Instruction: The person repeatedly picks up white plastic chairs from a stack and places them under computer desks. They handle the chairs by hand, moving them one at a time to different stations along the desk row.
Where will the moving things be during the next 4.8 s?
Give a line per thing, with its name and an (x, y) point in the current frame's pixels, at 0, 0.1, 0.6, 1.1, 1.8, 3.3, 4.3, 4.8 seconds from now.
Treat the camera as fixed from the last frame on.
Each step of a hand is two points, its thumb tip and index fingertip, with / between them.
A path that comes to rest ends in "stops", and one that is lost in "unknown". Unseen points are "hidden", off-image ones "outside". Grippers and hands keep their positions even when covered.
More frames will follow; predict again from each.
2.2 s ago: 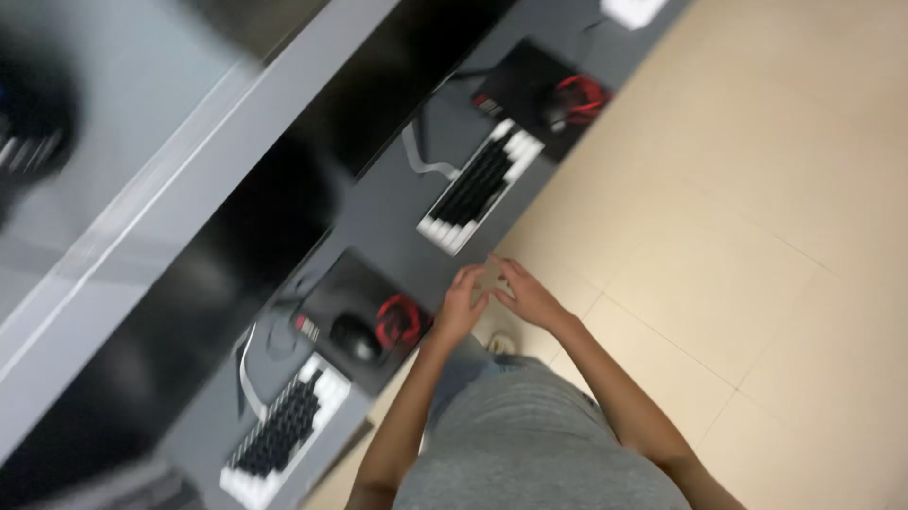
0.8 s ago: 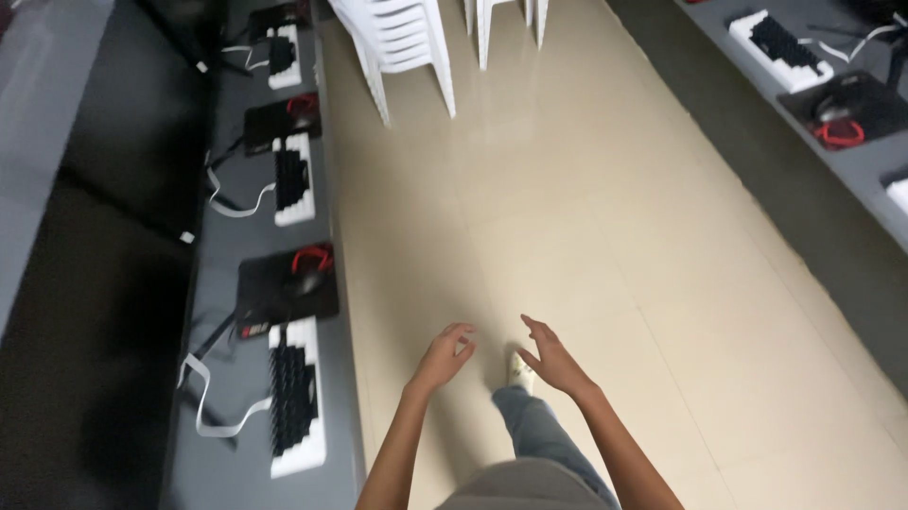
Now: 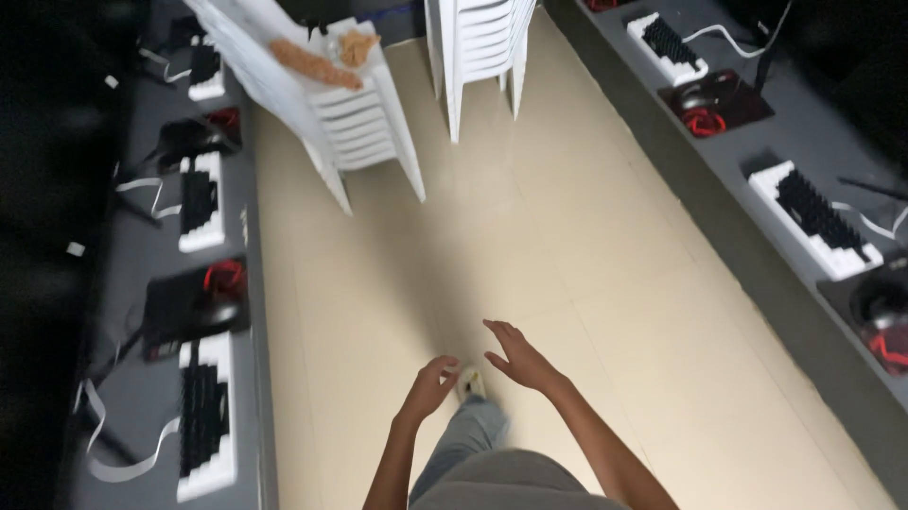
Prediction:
white plastic chair: hidden outside outside outside outside (554, 53) (573, 52) (588, 22)
left hand: (457, 372)/(457, 363) (462, 342)/(462, 330) (484, 205)/(482, 198) (497, 131)/(497, 126) (488, 50)/(488, 50) (492, 54)/(486, 52) (505, 50)/(498, 55) (510, 12)/(503, 25)
right hand: (487, 356)/(486, 320) (489, 330)/(491, 298) (508, 214)/(509, 190) (513, 122)/(512, 104) (519, 56)/(526, 47) (552, 97)/(553, 119) (569, 114)/(569, 144) (580, 90)/(578, 119)

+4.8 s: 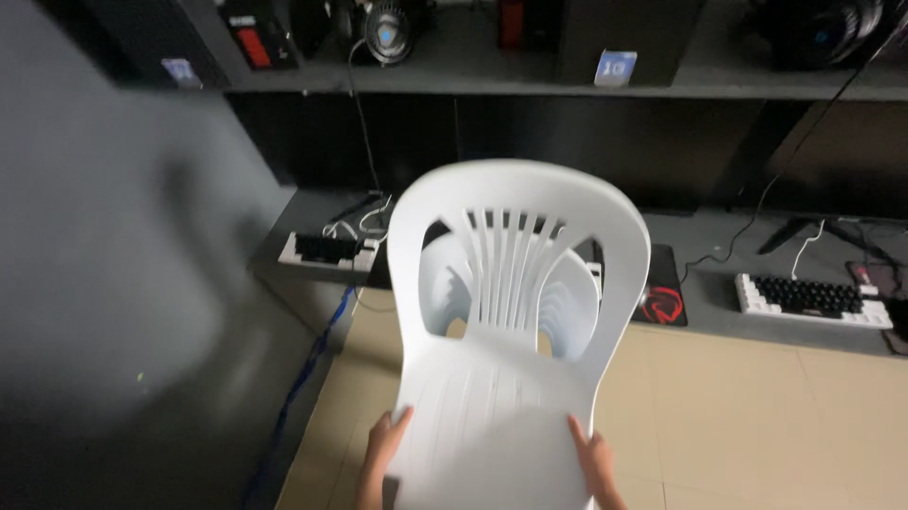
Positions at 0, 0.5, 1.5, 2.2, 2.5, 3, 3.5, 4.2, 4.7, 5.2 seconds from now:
white plastic chair: (499, 347) (501, 327) (491, 355) (384, 387) (325, 374) (242, 386) (120, 431) (210, 501) outside outside
left hand: (411, 408)/(402, 415) (399, 412)/(391, 421) (392, 419)/(377, 401) (283, 417)/(301, 413) (217, 404)/(238, 398) (154, 452)/(180, 442) outside outside outside outside
right hand: (570, 420)/(583, 439) (583, 409)/(592, 427) (583, 428)/(588, 443) (537, 434)/(547, 444) (502, 416)/(510, 429) (434, 387)/(446, 385) (342, 342)/(358, 350) (341, 398)/(354, 388) (313, 397)/(311, 388) (299, 424)/(315, 395)

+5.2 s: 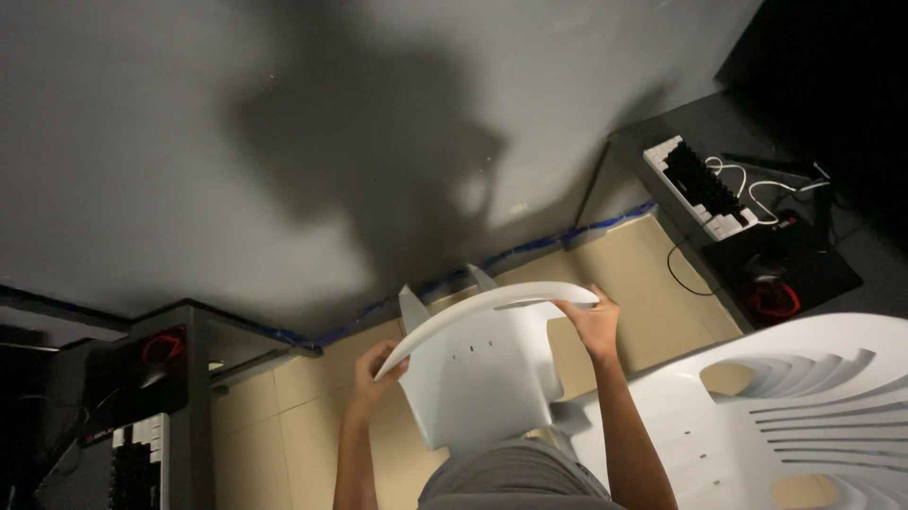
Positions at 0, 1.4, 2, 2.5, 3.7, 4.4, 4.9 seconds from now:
white plastic chair: (475, 354) (479, 351) (497, 360) (522, 345) (624, 252) (627, 262) (619, 274)
left hand: (405, 364)/(404, 352) (475, 395)/(471, 373) (475, 411)/(470, 404) (516, 410)/(510, 387) (573, 340)/(571, 333) (559, 326)/(562, 319) (567, 325)/(570, 319)
right hand: (556, 298)/(582, 286) (517, 357)/(537, 348) (461, 361)/(503, 318) (481, 361)/(496, 307) (534, 325)/(535, 278) (535, 319)/(540, 282) (601, 344)/(638, 345)

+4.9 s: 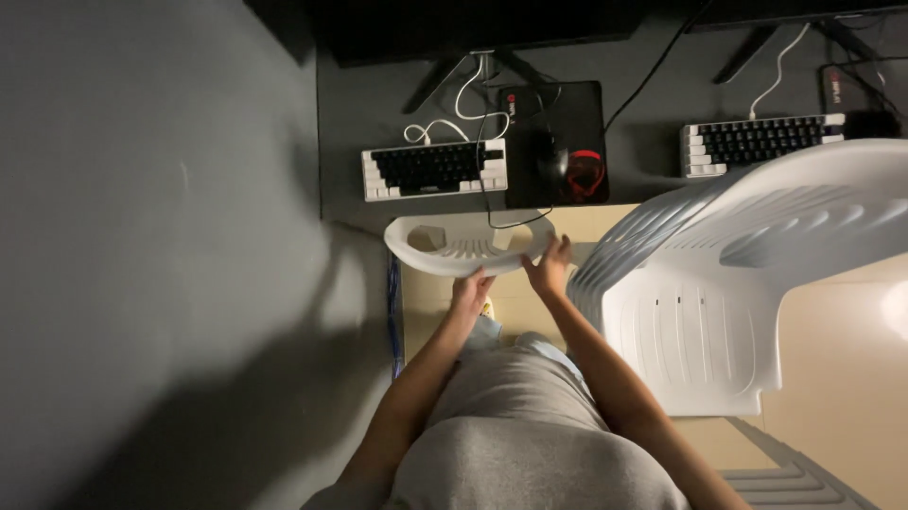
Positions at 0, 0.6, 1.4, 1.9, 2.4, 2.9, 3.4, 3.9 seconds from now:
white plastic chair: (471, 244) (480, 241) (466, 231) (470, 233) (523, 174) stops
white plastic chair: (709, 276) (709, 276) (709, 276) (709, 276) (709, 276) (709, 276) (745, 314) (770, 273)
left hand: (483, 266)/(480, 257) (461, 244)/(465, 244) (449, 228)/(452, 227) (442, 231)/(449, 228) (501, 270)/(507, 269) (531, 279)/(533, 275) (574, 292)/(555, 274) (593, 282)/(568, 264)
right hand: (521, 257)/(546, 230) (534, 246)/(545, 240) (519, 228)/(523, 221) (529, 243)/(536, 233) (528, 268)/(528, 256) (574, 321)/(573, 310) (654, 349)/(652, 338) (689, 299)/(700, 291)

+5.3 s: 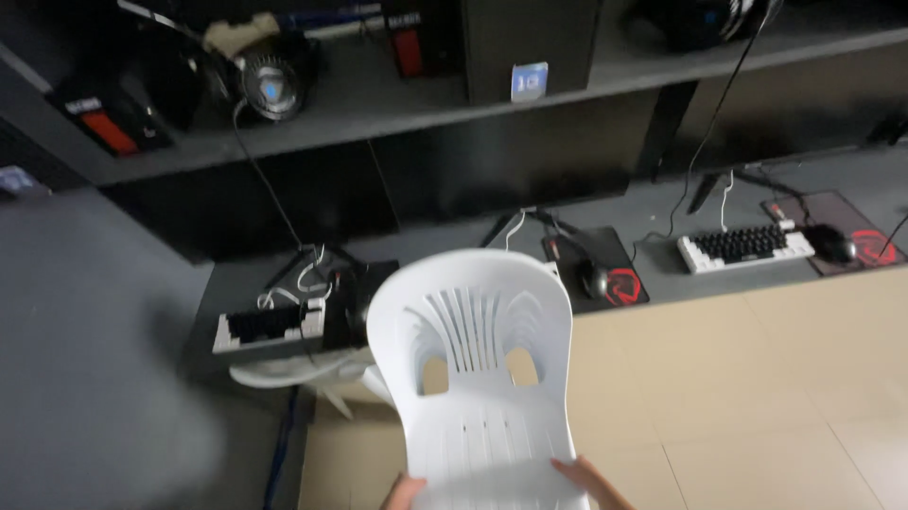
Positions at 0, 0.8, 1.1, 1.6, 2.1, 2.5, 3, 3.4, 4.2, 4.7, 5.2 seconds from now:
white plastic chair: (480, 390) (477, 409) (474, 416) (437, 445) (439, 452) (430, 437) (438, 408) (434, 410) (416, 452) (403, 451) (442, 459)
left hand: (436, 504)/(420, 494) (402, 473)/(391, 478) (380, 457)/(376, 470) (335, 463)/(363, 481) (340, 466)/(367, 481) (340, 469)/(355, 461) (343, 428)/(344, 436) (345, 421)/(351, 435) (300, 469)/(321, 465) (275, 479)/(291, 472) (303, 467)/(319, 463)
right hand: (544, 483)/(571, 482) (561, 484)/(574, 489) (572, 484)/(581, 489) (580, 484)/(582, 486) (584, 494)/(584, 486) (576, 483)/(572, 467) (571, 430)/(562, 445) (566, 438)/(552, 432) (568, 438)/(555, 431) (565, 441)/(552, 438) (603, 457)/(586, 447)

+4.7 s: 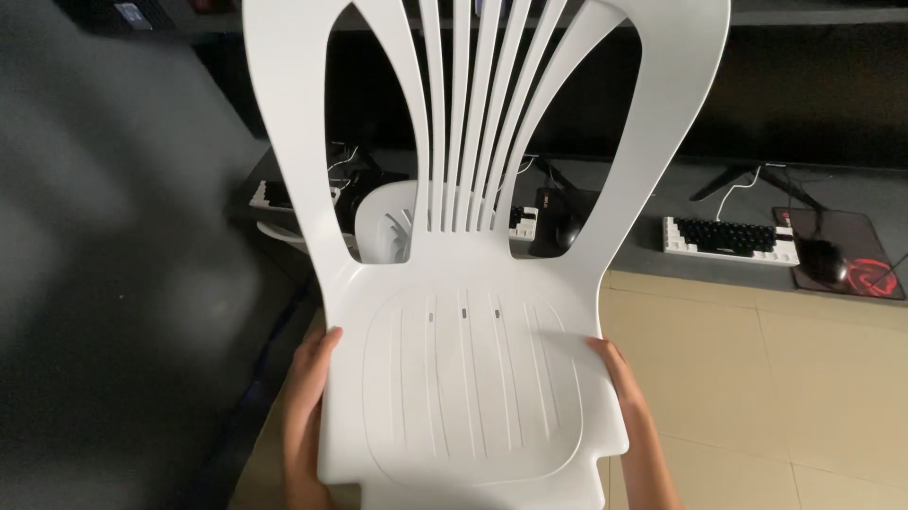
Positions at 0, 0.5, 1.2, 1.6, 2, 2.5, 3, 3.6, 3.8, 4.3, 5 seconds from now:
white plastic chair: (463, 252) (492, 250) (651, 283) (741, 297) (714, 300) (655, 298) (636, 327) (622, 329) (633, 338) (646, 347) (640, 330)
left hand: (334, 331)/(346, 332) (358, 326)/(370, 329) (504, 301)/(512, 292) (576, 291)/(591, 277) (584, 263)/(587, 266) (563, 245)/(574, 258) (558, 254)/(574, 262) (571, 266)/(581, 268) (565, 269)/(568, 263) (603, 281)/(593, 273) (642, 284)/(637, 273)
right hand: (595, 342)/(582, 341) (631, 351)/(616, 344) (773, 442)/(766, 413) (829, 489)/(841, 442) (822, 444)/(825, 425) (763, 397)/(750, 403) (737, 404)/(726, 400) (736, 405)/(734, 395) (704, 390)/(714, 374) (692, 373)/(704, 369) (657, 390)/(669, 392)

